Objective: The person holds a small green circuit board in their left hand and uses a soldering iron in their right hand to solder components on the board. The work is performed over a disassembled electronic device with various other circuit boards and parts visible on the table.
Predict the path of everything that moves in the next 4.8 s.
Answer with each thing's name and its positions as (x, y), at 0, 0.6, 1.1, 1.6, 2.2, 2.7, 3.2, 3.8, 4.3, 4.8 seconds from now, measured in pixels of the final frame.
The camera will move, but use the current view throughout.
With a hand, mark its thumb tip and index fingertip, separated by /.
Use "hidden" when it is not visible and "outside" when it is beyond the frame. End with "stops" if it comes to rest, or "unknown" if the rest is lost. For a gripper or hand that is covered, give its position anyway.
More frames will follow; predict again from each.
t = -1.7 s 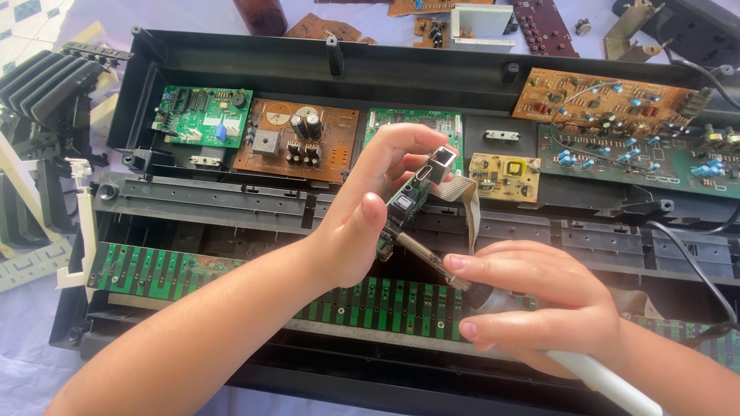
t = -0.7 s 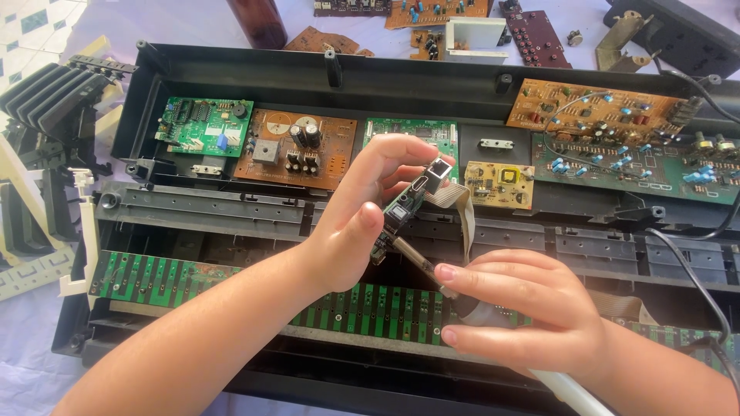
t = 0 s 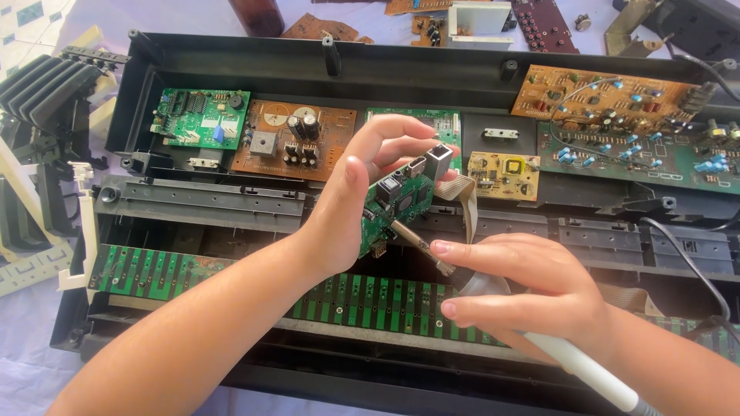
small green circuit board with ports: (400, 202) (389, 203) (382, 197) (383, 206) (375, 193) stops
white and gray soldering iron: (523, 324) (516, 312) (518, 324) (539, 311) (539, 318) (521, 341) (535, 324) (544, 305) (552, 292) (561, 280)
left hand: (353, 164)/(431, 142) (333, 147)/(418, 135) (318, 125)/(405, 120) (342, 161)/(417, 133) (317, 128)/(393, 114) (316, 130)/(391, 112) (316, 120)/(392, 117) (324, 121)/(396, 122) stops
right hand: (470, 310)/(449, 306) (465, 302)/(446, 302) (468, 329)/(448, 313) (481, 300)/(466, 291) (494, 311)/(477, 301) (478, 351)/(455, 325) (490, 334)/(474, 312) (484, 293)/(469, 287) (486, 271)/(475, 272) (499, 251)/(487, 256)

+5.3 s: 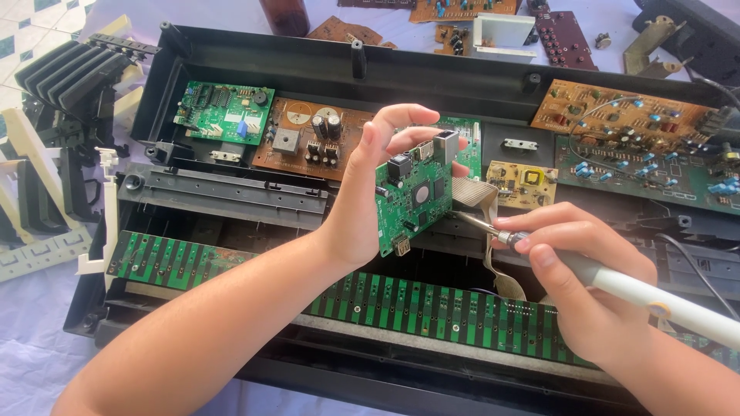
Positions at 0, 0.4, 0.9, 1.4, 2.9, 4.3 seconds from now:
left hand: (377, 124)/(438, 126) (390, 136)/(445, 134) (392, 130)/(443, 132) stops

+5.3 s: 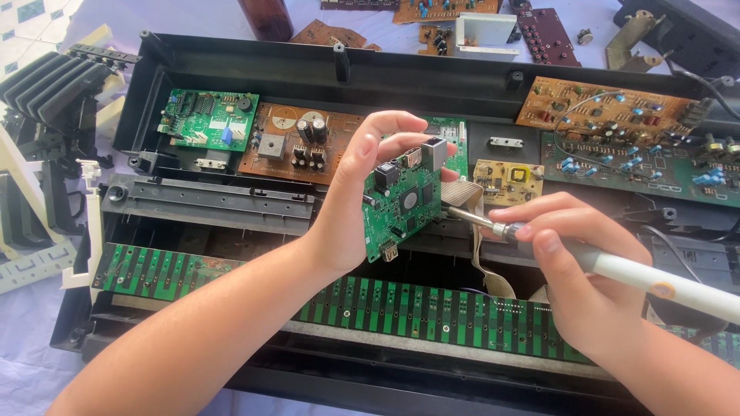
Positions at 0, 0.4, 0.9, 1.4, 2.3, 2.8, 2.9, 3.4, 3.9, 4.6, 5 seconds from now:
white and gray soldering iron: (590, 260) (587, 265) (588, 269) (599, 253) (595, 260) (596, 253) (598, 251) (593, 258) (595, 267) (594, 250) (578, 281)
right hand: (544, 232)/(520, 241) (535, 236)/(513, 244) (535, 244)/(514, 246) (562, 232)/(536, 229) (547, 237)/(524, 235) (552, 236)/(529, 231) (551, 231)/(529, 228) (543, 233)/(522, 234) (549, 242)/(529, 238) (536, 232)/(527, 223) (540, 260)/(524, 251)

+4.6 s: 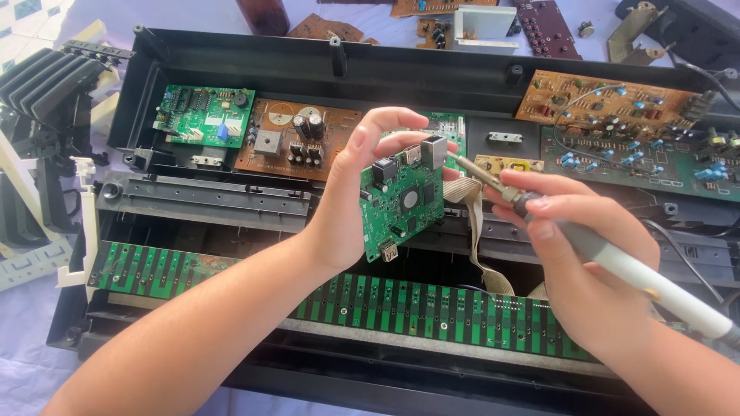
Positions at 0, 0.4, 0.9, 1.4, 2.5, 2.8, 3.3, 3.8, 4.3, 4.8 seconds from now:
small green circuit board with ports: (402, 199) (404, 200) (408, 206) (409, 208) (412, 208) (410, 208) (413, 214) (402, 206) stops
white and gray soldering iron: (593, 246) (577, 278) (563, 280) (558, 288) (566, 290) (551, 303) (587, 261) (594, 258) (585, 264) (591, 264)
left hand: (370, 128)/(428, 133) (365, 135)/(431, 137) (370, 153)/(433, 144) (370, 156)/(434, 145) (380, 159)/(432, 142) (380, 163)/(431, 134) (382, 157)/(432, 141) (358, 128)/(419, 126) (360, 128)/(422, 128) (354, 126)/(415, 126)
right hand: (535, 228)/(525, 219) (538, 257)/(521, 248) (512, 262)/(495, 264) (512, 269)/(489, 267) (534, 273)/(509, 255) (500, 272)/(475, 266) (559, 246)/(543, 221) (567, 239)/(529, 223) (554, 245)/(529, 227) (569, 235)/(529, 229)

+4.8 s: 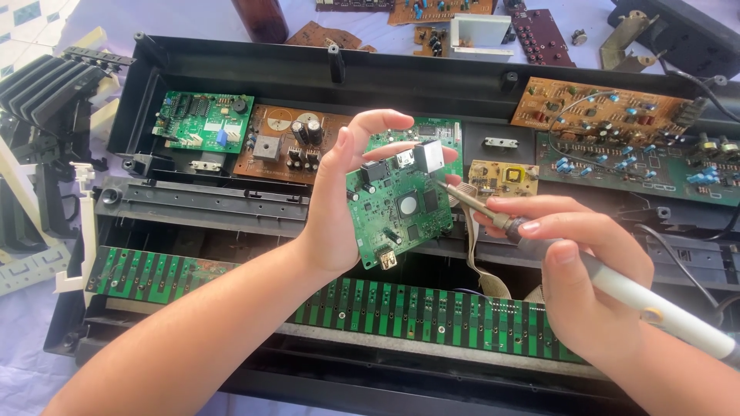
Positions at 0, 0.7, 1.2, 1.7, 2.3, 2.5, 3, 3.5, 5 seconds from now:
left hand: (353, 131)/(413, 131) (356, 132)/(414, 133) (355, 130)/(413, 134) (341, 125)/(404, 128) (340, 125)/(404, 128) (342, 127)/(406, 130) (338, 124)/(401, 127) stops
right hand: (564, 238)/(525, 232) (566, 239)/(530, 239) (568, 242)/(529, 244) (565, 230)/(527, 240) (570, 227)/(527, 236) (584, 231)/(531, 237) (578, 230)/(527, 244) (582, 228)/(530, 244) (592, 222)/(536, 236)

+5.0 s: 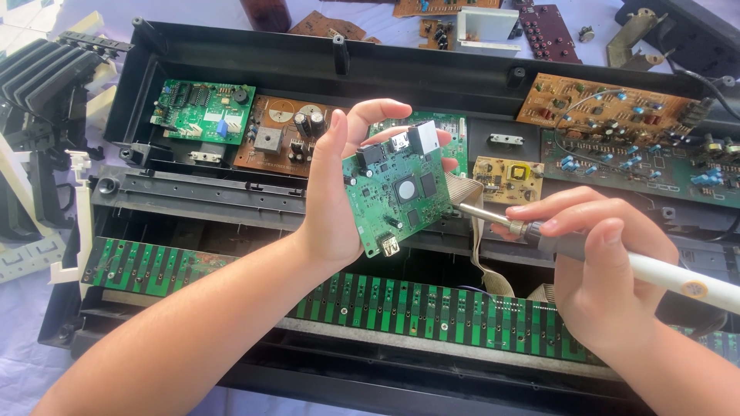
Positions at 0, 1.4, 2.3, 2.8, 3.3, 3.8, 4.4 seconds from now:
small green circuit board with ports: (398, 191) (422, 286) outside outside outside outside outside
white and gray soldering iron: (606, 255) outside outside outside outside outside outside
left hand: (343, 114)/(409, 118) (364, 221)/(421, 200) (392, 340)/(444, 338) (386, 342)/(446, 339) outside/(467, 355) (333, 405)/(457, 337) outside/(491, 378)
right hand: (603, 221)/(544, 234) outside outside outside outside outside outside

